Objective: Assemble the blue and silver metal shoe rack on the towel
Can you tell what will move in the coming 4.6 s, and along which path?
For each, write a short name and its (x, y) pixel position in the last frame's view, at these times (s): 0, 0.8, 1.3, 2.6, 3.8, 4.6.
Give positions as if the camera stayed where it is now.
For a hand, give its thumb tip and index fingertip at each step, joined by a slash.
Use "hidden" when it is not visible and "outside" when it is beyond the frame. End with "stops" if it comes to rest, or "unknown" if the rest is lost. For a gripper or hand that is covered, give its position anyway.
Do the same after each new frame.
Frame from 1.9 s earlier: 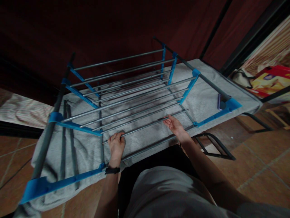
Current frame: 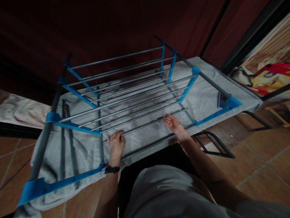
right hand: (167, 116)/(168, 115) (167, 116)/(167, 115) (167, 116)/(168, 115) (170, 114)/(171, 114) (172, 113)/(173, 113) (172, 113)/(174, 114)

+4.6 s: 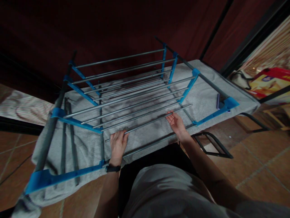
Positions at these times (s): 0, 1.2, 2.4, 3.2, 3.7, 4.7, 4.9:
silver metal rod: (149, 122) (150, 128) stops
left hand: (128, 135)/(127, 133) (128, 145)/(125, 141) stops

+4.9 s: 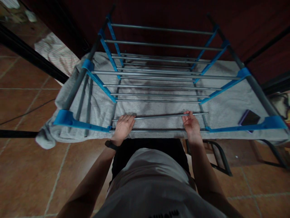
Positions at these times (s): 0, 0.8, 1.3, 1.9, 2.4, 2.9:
silver metal rod: (160, 116) (159, 116) (165, 117) (168, 117) (165, 118) (164, 123)
left hand: (134, 121)/(135, 118) (132, 120)/(133, 117) (131, 120)/(134, 116) (131, 119)/(134, 115) (127, 119)/(133, 113) (121, 126)/(127, 117)
right hand: (190, 112)/(191, 113) (197, 115)/(198, 114) (212, 118)/(212, 116) (225, 120)/(226, 119) (228, 122)/(229, 121) (230, 125)/(232, 123)

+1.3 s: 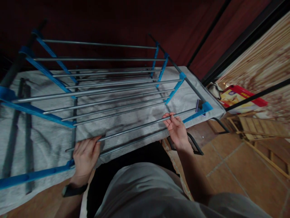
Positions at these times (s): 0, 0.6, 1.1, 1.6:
silver metal rod: (135, 128) (137, 128) (132, 131) (131, 137)
left hand: (99, 144)/(102, 138) (98, 143)/(100, 137) (90, 146)/(95, 136) (80, 158)/(85, 146)
right hand: (172, 117)/(172, 115) (179, 116)/(180, 115) (181, 117)/(182, 116) (184, 119)/(184, 117)

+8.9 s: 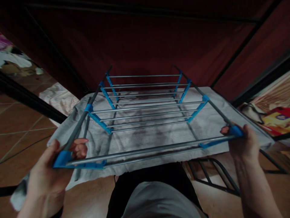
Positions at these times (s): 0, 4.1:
left hand: (58, 141)/(81, 141) (114, 186)/(114, 181)

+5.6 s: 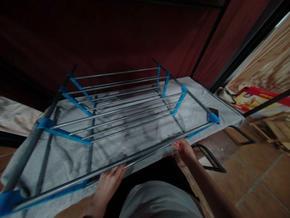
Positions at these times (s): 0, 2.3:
silver metal rod: (144, 157) (150, 155)

